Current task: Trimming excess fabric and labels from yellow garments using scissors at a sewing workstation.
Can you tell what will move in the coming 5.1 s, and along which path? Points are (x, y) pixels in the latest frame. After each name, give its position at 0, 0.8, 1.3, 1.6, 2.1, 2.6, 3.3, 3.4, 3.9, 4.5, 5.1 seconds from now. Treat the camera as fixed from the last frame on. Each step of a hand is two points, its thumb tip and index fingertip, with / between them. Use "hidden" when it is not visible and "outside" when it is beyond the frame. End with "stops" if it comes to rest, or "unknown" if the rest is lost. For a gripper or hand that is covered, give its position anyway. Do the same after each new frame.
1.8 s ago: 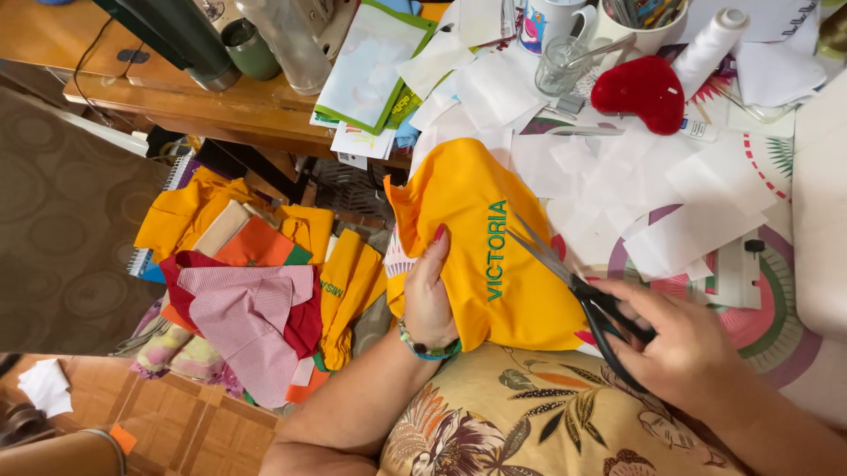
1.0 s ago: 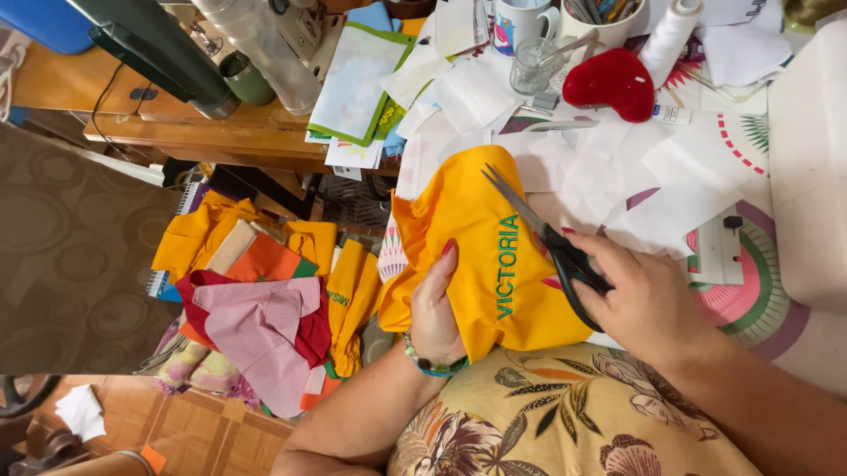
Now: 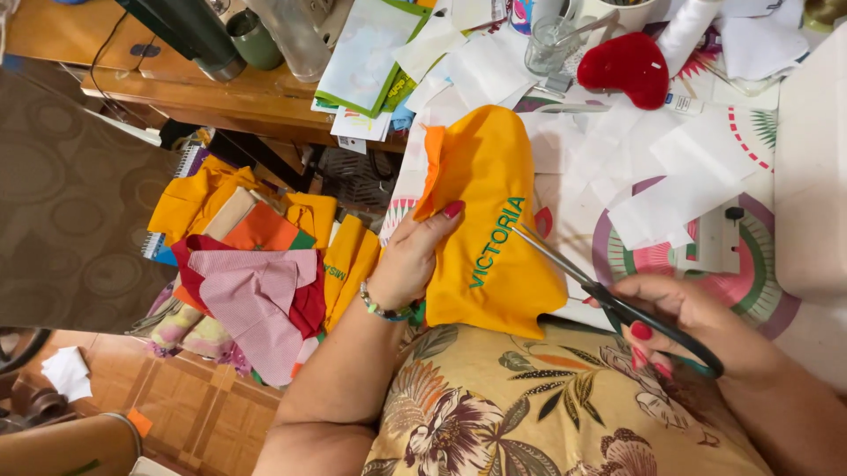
yellow garment embroidered VICTORIA: (487, 227) (493, 232) (489, 230) (491, 234) (503, 240) (511, 248) (503, 244) (502, 243) (499, 246) stops
black-handled scissors: (600, 294) (593, 292) (598, 294) (592, 295) (592, 296) (583, 293) (615, 307) (616, 307) (608, 307) stops
left hand: (455, 221)/(461, 196) (461, 215)/(479, 201) (455, 215)/(466, 203) (464, 218)/(481, 193) (486, 238)/(506, 219) (501, 249)/(514, 223) (482, 226)/(500, 210) (481, 224)/(499, 212) (484, 224)/(501, 216) (485, 225)/(501, 220) (498, 241)/(510, 207)
right hand: (629, 335)/(610, 298) (630, 343)/(605, 296) (634, 352)/(611, 300) (629, 347)/(602, 300) (627, 347)/(604, 298) (609, 338)/(590, 289) (642, 350)/(623, 318) (640, 351)/(622, 318) (640, 354)/(618, 317) (637, 353)/(619, 310) (632, 357)/(614, 303)

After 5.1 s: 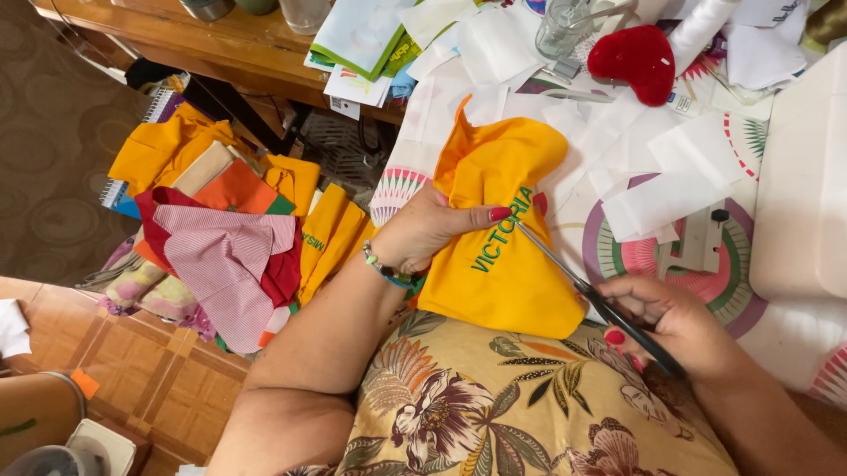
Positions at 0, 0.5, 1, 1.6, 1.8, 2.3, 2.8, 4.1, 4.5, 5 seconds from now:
right hand: (610, 344)/(598, 292) (619, 346)/(605, 296) (625, 337)/(607, 297) (619, 341)/(605, 295) (619, 348)/(602, 299) (619, 348)/(604, 300) (613, 342)/(603, 295) (619, 356)/(604, 305) (613, 353)/(600, 301) (618, 361)/(604, 312)

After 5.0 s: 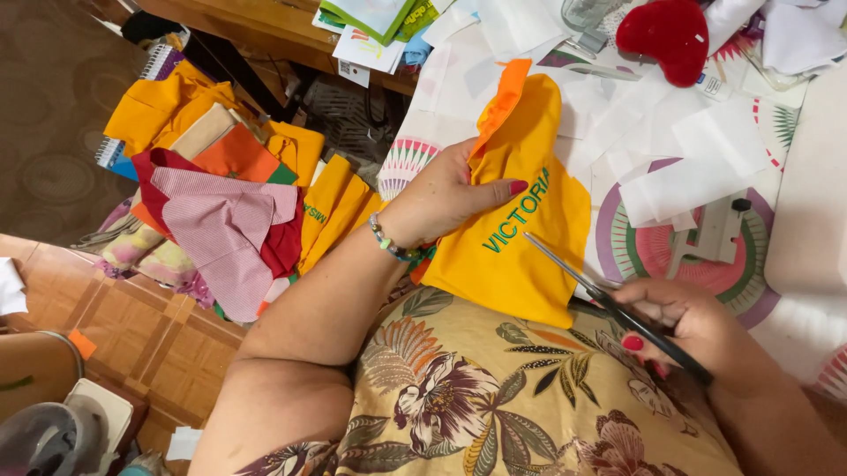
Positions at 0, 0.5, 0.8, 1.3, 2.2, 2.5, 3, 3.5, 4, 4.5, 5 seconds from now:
yellow garment embroidered VICTORIA: (516, 209) (519, 209) (521, 209) (521, 200) (521, 202) (526, 207) (531, 213) (535, 218) (530, 214) (530, 216) (506, 204)
black-handled scissors: (601, 296) (597, 291) (598, 290) (597, 297) (594, 298) (591, 297) (590, 298) (625, 271) (589, 210) (608, 196) (601, 271)
left hand: (522, 188)/(530, 165) (526, 189)/(530, 170) (528, 188)/(535, 169) (524, 177)/(531, 158) (529, 183)/(538, 164) (535, 189)/(543, 169) (541, 191)/(548, 177) (545, 196)/(554, 178) (546, 190)/(555, 168) (528, 248)/(547, 218) (507, 196)/(487, 206)
right hand: (625, 352)/(613, 301) (618, 344)/(606, 296) (614, 334)/(605, 295) (620, 347)/(607, 306) (614, 350)/(603, 303) (608, 348)/(598, 299) (606, 344)/(596, 297) (623, 325)/(627, 269) (548, 245)/(580, 202) (565, 234)/(604, 196) (615, 324)/(599, 270)

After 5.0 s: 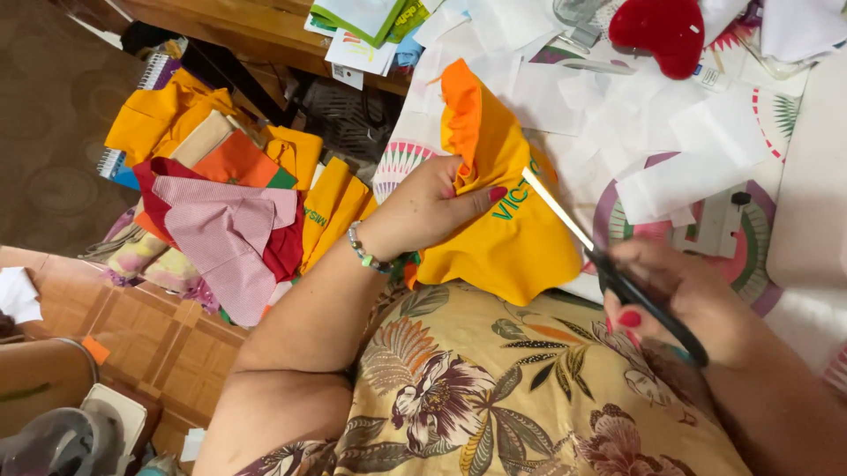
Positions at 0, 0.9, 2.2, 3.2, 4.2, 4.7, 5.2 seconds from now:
yellow garment embroidered VICTORIA: (503, 201) (496, 196) (345, 62) (494, 109) (485, 66) stops
black-handled scissors: (603, 264) (573, 272) (672, 171) (681, 165) stops
small white lighter: hidden hidden hidden (771, 8) (544, 145) (559, 161) (535, 167)
left hand: (503, 192)/(484, 203) (496, 195)/(502, 193) (366, 93)/(365, 75) (493, 107)/(502, 82) (471, 85)/(495, 78) (461, 86)/(485, 76) (459, 76)/(489, 59)
right hand: (617, 318)/(600, 264) (592, 323)/(582, 272) (665, 154)/(659, 143) (772, 45)/(791, 15) (552, 126)/(532, 149) (556, 119)/(536, 170) (530, 133)/(530, 172)

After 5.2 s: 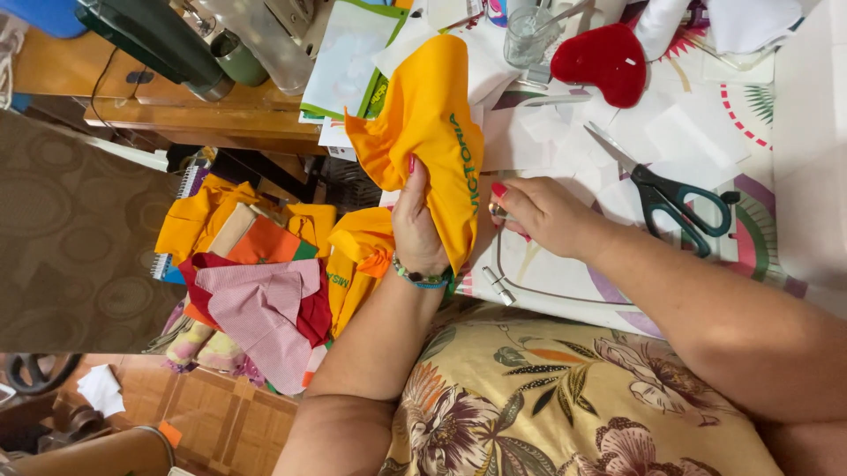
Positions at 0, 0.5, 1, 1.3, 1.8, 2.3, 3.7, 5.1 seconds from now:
yellow garment embroidered VICTORIA: (434, 139) (438, 142) (436, 142) (437, 142) (440, 143) (442, 147) (453, 143) (466, 147)
small white lighter: (504, 213) (500, 208) (499, 213) (500, 211) (509, 207) (507, 206) (533, 172) (521, 188)
left hand: (412, 153)/(437, 132) (424, 156)/(450, 135) (420, 155)/(444, 134) (426, 156)/(453, 136) (430, 165)/(448, 151) (444, 170)/(456, 158) (432, 165)/(454, 152) (462, 185)/(509, 180)
right hand: (492, 184)/(502, 219) (493, 183)/(500, 221) (492, 188)/(506, 224) (490, 186)/(503, 221) (500, 179)/(503, 216) (495, 175)/(497, 214) (532, 131)/(512, 179) (511, 163)/(506, 202)

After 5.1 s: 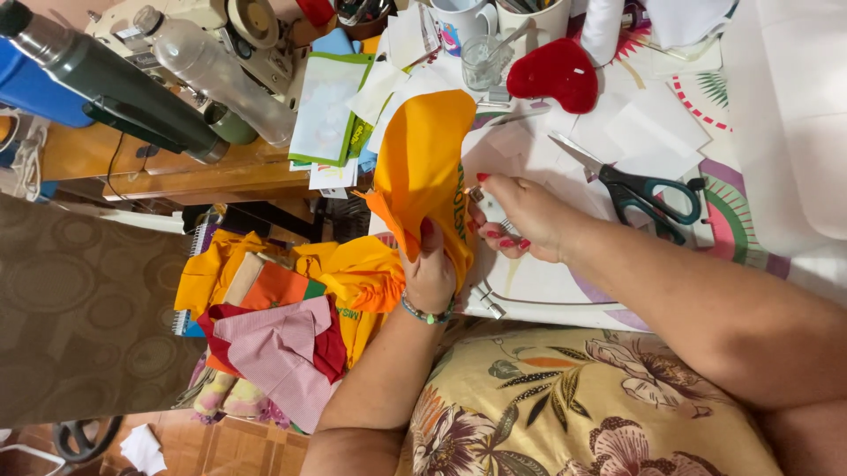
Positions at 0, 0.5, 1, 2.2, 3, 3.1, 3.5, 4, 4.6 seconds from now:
yellow garment embroidered VICTORIA: (423, 178) (426, 178) (432, 182) (455, 180) (422, 176) (428, 177) (444, 179) (435, 174) (433, 180)
small white lighter: (488, 205) (490, 197) (492, 187) (535, 110) (510, 174) (518, 164) (519, 174) (491, 208) (494, 201)
left hand: (425, 214)/(471, 202) (430, 218)/(477, 183) (438, 221)/(465, 183) (429, 196)/(450, 175) (401, 195)/(429, 170) (412, 200)/(426, 177) (439, 222)/(442, 202) (430, 200)/(461, 182) (433, 215)/(476, 186)
right hand: (475, 184)/(477, 221) (477, 173)/(477, 211) (479, 158)/(478, 201) (498, 116)/(505, 106) (522, 128)/(479, 142) (523, 123)/(494, 160) (510, 143)/(512, 190) (480, 187)/(481, 224) (481, 176)/(484, 213)

